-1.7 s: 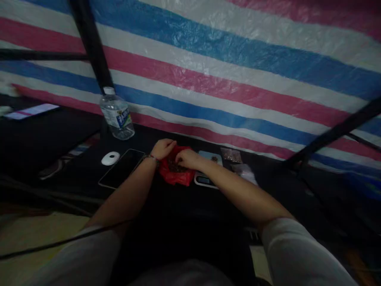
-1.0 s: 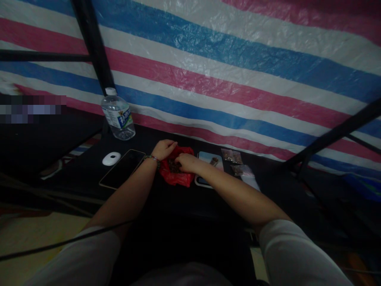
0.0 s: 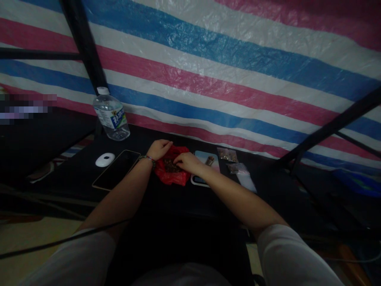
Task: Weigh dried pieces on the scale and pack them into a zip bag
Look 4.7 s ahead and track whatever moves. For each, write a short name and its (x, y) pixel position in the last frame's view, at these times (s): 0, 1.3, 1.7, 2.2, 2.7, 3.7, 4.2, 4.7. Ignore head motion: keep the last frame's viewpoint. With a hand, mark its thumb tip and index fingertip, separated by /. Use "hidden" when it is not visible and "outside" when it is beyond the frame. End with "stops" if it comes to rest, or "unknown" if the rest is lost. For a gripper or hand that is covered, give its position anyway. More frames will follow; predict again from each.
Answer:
left hand: (173, 143)/(173, 147) (173, 143)/(172, 147) (173, 143)/(172, 147) (173, 143)/(172, 147) (173, 143)/(172, 146) (202, 158)/(200, 160) (183, 157)/(187, 158) (189, 158)/(191, 153)
right hand: (178, 164)/(172, 165) (212, 157)/(208, 155) (212, 157)/(208, 157) (212, 157)/(209, 157) (213, 157)/(209, 157) (234, 156)/(230, 153) (210, 164)/(212, 155) (201, 160)/(200, 153)

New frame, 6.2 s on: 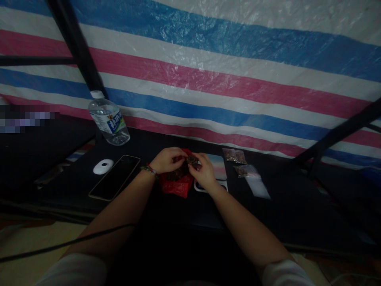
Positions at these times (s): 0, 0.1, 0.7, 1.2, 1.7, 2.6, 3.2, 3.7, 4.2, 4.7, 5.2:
small clear cup for dried pieces: (194, 162) (194, 162) (195, 158) (196, 158) (227, 154) (223, 160) (216, 162) stops
clear zip bag with dried pieces: (244, 170) (244, 170) (244, 170) (244, 170) (244, 170) (244, 170) (244, 170) (244, 170) (251, 158) (231, 159) (212, 160)
left hand: (184, 161)/(188, 159) (184, 161)/(188, 159) (183, 157)/(190, 153) (182, 159)/(189, 157) (181, 157)/(186, 156) (183, 167)/(185, 162) (186, 161)/(186, 161) (186, 161)/(186, 162) (187, 159)/(187, 158) (195, 165)/(190, 141) (195, 163)/(192, 148)
right hand: (190, 166)/(190, 154) (190, 165)/(190, 154) (192, 163)/(193, 152) (191, 164)/(192, 152) (223, 157)/(227, 146) (219, 162)/(222, 150) (243, 156)/(247, 151) (251, 167)/(253, 171) (257, 150)/(253, 153) (190, 149)/(191, 154) (186, 150)/(188, 154)

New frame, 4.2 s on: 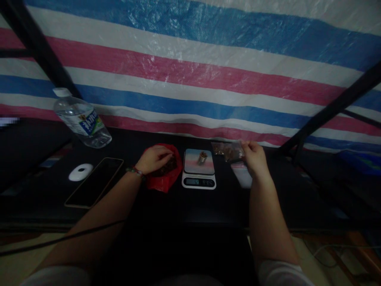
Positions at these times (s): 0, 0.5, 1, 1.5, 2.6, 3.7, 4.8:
small clear cup for dried pieces: (202, 158) (202, 158) (202, 158) (205, 157) (195, 163) (198, 157) (200, 151)
clear zip bag with dried pieces: (233, 152) (210, 154) (191, 156) (175, 158) (183, 166) (183, 163) (175, 158)
left hand: (172, 157)/(173, 156) (180, 163)/(173, 138) (180, 160)/(177, 146) (183, 164)/(183, 151) (190, 178)/(191, 158) (189, 169)/(189, 157) (185, 163)/(184, 150)
right hand: (241, 142)/(239, 146) (172, 147)/(174, 152) (169, 148)/(171, 152) (201, 160)/(202, 148) (190, 172)/(188, 159) (193, 164)/(191, 150) (199, 157)/(199, 145)

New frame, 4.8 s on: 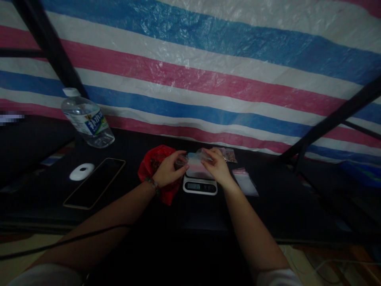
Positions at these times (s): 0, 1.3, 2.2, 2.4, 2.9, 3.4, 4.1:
clear zip bag with dried pieces: (181, 161) (184, 172) (189, 171) (189, 168) (190, 168) (189, 170) (190, 174)
left hand: (188, 167)/(187, 154) (182, 163)/(189, 156) (186, 162)/(186, 163) (185, 160)/(184, 161) (185, 160)/(184, 162) (188, 164)/(187, 165) (190, 166)/(190, 168)
right hand: (202, 162)/(202, 150) (185, 176)/(185, 170) (194, 164)/(194, 164) (195, 163)/(196, 163) (196, 162)/(197, 162) (191, 167)/(191, 166) (191, 167)/(191, 169)

